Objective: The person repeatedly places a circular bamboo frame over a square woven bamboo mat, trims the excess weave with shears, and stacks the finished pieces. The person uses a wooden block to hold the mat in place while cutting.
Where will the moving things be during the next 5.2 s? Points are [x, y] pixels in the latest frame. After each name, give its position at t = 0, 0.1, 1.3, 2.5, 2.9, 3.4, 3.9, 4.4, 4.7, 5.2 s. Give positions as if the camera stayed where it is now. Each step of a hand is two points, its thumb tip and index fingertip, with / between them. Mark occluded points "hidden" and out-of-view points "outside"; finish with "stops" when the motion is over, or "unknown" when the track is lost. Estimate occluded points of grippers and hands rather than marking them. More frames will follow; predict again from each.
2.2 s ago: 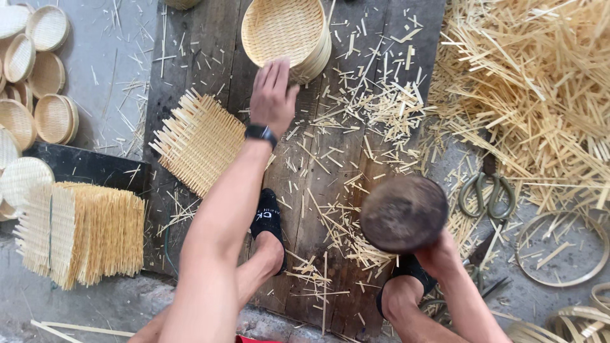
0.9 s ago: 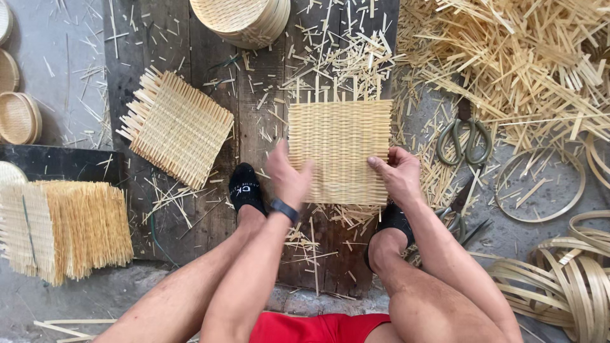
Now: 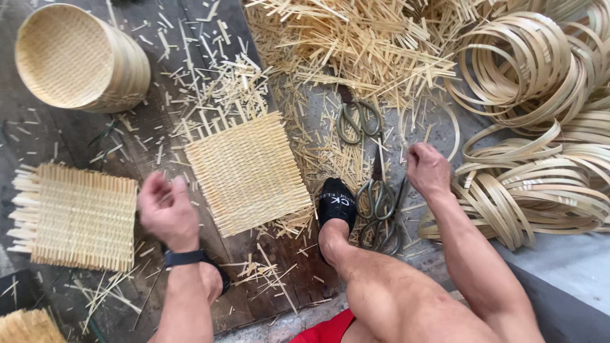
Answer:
woven bamboo mat: [248, 173] [248, 173] [248, 173] [248, 173] [248, 173] [239, 165] [245, 154] [250, 167] [236, 168] [248, 171]
thin bamboo ring: [429, 130] [397, 128] [241, 169] [253, 163] [254, 162] [250, 169] [256, 165] [260, 170] [246, 164] [248, 168]
left hand: [181, 178]/[164, 173] [212, 166]/[207, 158] [168, 157]/[191, 163] [220, 170]/[213, 169] [220, 169]/[215, 168] [224, 163]/[216, 159] [245, 133]/[246, 128] [244, 132]/[247, 142] [249, 145]/[236, 134] [247, 202]/[246, 195]
right hand: [409, 153]/[409, 151] [389, 163]/[388, 158] [281, 104]/[274, 129] [287, 146]/[290, 139] [288, 144]/[291, 137] [264, 171]/[268, 137] [262, 201]/[242, 174] [256, 131]/[266, 140] [312, 94]/[325, 100] [351, 129]/[363, 111]

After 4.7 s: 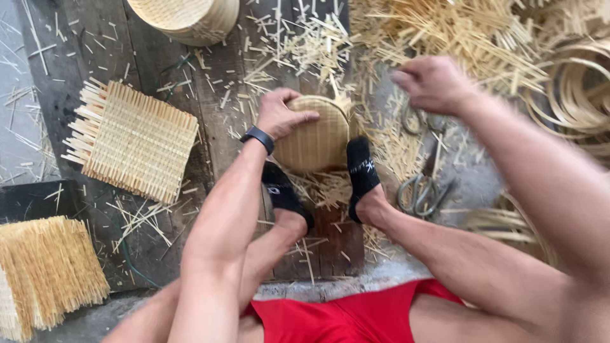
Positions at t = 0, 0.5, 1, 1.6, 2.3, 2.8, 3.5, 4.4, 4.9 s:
round dark wooden block: hidden [307, 139] [305, 135] [310, 142] [326, 144] [324, 148] stops
woven bamboo mat: [311, 135] [313, 141] [310, 132] [313, 140] [329, 143] [329, 146] [326, 147] stops
thin bamboo ring: [311, 134] [307, 138] [305, 134] [310, 141] [326, 144] [324, 147] stops
large metal shears: [419, 112] [415, 95] [422, 147] [364, 152] [385, 134] [375, 139] [379, 133] [372, 125] [362, 131]
left hand: [316, 116]/[304, 102] [296, 172]/[298, 165] [330, 156]/[306, 114] [332, 157]/[304, 121] [340, 171]/[336, 129] [339, 174]/[337, 131] [330, 177]/[343, 144] [338, 163]/[307, 125] [328, 173]/[320, 126]
right hand: [397, 79]/[405, 88] [411, 124]/[427, 109] [412, 163]/[415, 163] [352, 165]/[363, 175] [388, 141]/[404, 131] [376, 148]/[396, 136] [384, 135]/[400, 125] [379, 133]/[395, 121] [376, 134]/[390, 121]

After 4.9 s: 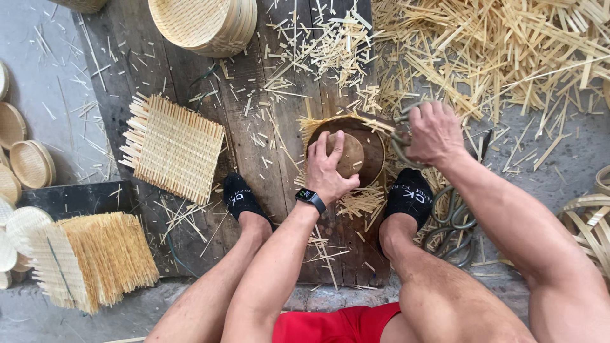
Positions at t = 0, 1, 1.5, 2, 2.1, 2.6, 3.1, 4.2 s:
round dark wooden block: [345, 152] [346, 159] [342, 156] [347, 159] [344, 160] [343, 159] [344, 163] [351, 166]
thin bamboo ring: [345, 152] [346, 159] [342, 156] [347, 159] [344, 160] [343, 159] [344, 162] [350, 165]
large metal shears: [396, 131] [413, 131] [405, 126] [395, 127] [404, 128] [413, 122] [423, 111] [483, 92]
left hand: [354, 178]/[344, 129] [347, 189]/[365, 143] [370, 174]/[347, 131] [355, 190]/[366, 143] [356, 191]/[365, 142] [351, 191]/[367, 153] [344, 196]/[369, 161] [318, 160]/[311, 155]
right hand: [410, 134]/[428, 119] [428, 131]/[435, 118] [410, 138]/[432, 120] [411, 131]/[425, 121] [418, 130]/[431, 127] [422, 131]/[440, 123] [434, 120]/[448, 126] [386, 165]/[385, 165]

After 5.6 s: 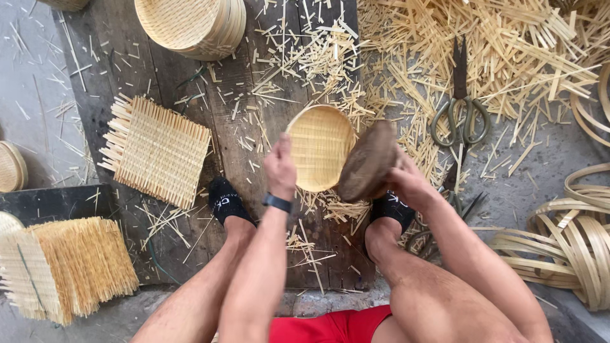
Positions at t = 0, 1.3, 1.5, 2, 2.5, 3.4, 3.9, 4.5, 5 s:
round dark wooden block: [368, 162] [350, 164] [350, 164] [347, 169] [328, 166] [331, 169] hidden hidden hidden
woven bamboo mat: [319, 148] outside outside outside [173, 6] stops
thin bamboo ring: [319, 148] outside outside outside [173, 6] stops
woven bamboo mat: [158, 152] [158, 152] [158, 152] [158, 152] [158, 152] [303, 146] [322, 151] stops
left hand: [282, 139]/[298, 146] [205, 41]/[206, 31] [203, 39]/[205, 32] [197, 45]/[204, 42] [216, 137]/[182, 103] [285, 190]/[296, 174] [278, 158]/[270, 151] [287, 154]/[281, 148] [320, 197]/[333, 165]
right hand: [382, 173]/[380, 140] [388, 162]/[375, 182] [387, 162]/[378, 181] [383, 169]/[375, 184] [357, 172]/[351, 184] [374, 166]/[357, 169] [357, 157]/[360, 148] [358, 152]/[366, 146] [358, 154]/[366, 146]

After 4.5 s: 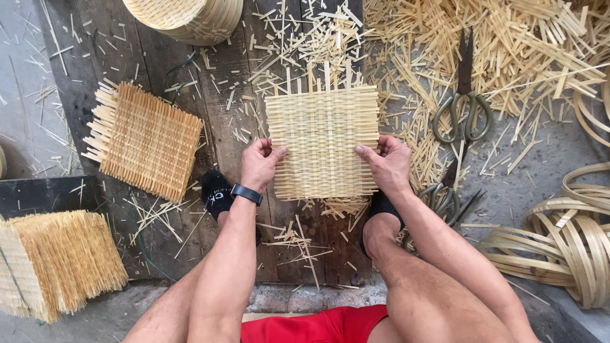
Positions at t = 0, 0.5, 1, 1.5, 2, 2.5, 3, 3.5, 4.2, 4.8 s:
thin bamboo ring: hidden hidden outside [582, 161] [446, 245] [392, 244] [333, 150] [341, 181] [324, 135] [323, 135]
left hand: [284, 148]/[278, 141] [318, 193]/[331, 160] [317, 194]/[324, 162] [388, 153]/[384, 127] [367, 149]/[395, 171] [317, 130]/[343, 183] [265, 114]/[278, 139] [292, 134]/[291, 155] [284, 131]/[281, 118] [284, 129]/[278, 128]
right hand: [358, 147]/[365, 141] [358, 150]/[366, 141] outside outside [406, 191]/[409, 185] [351, 188]/[353, 194] [421, 103]/[409, 139] [377, 123]/[404, 155] [363, 127]/[369, 121] [365, 130]/[370, 122]

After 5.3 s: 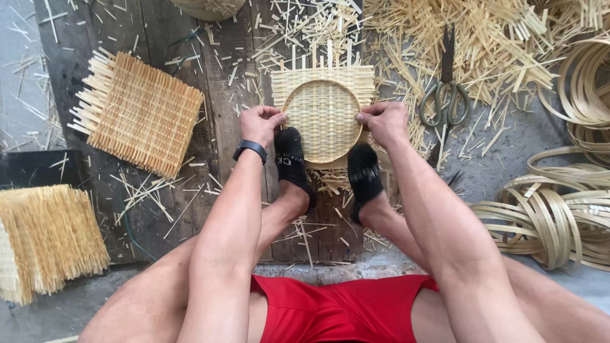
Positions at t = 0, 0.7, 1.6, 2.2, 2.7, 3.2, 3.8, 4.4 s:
round dark wooden block: hidden hidden hidden [319, 137] [325, 139] [326, 110] [330, 113] [330, 123]
woven bamboo mat: [322, 116] [334, 108] [328, 127] [331, 142] [338, 138] [336, 103] [337, 108] [333, 117]
thin bamboo ring: [321, 121] [331, 123] [323, 129] [319, 136] [326, 138] [326, 110] [330, 113] [330, 123]
large metal shears: [432, 164] [432, 164] [432, 164] [417, 170] [448, 183] [409, 164] [384, 126] [391, 123]
left hand: [284, 115]/[281, 114] [325, 90]/[324, 84] [336, 108]/[322, 90] [302, 177]/[309, 164] [347, 145]/[325, 113] [347, 117]/[325, 82] [350, 121]/[319, 89] [346, 141]/[335, 99]
right hand: [358, 117]/[362, 112] [309, 150]/[305, 121] [405, 72]/[410, 71] [406, 188]/[426, 180] [448, 205]/[433, 206] [398, 173]/[415, 168] [383, 136]/[406, 127] [393, 120]/[410, 118]

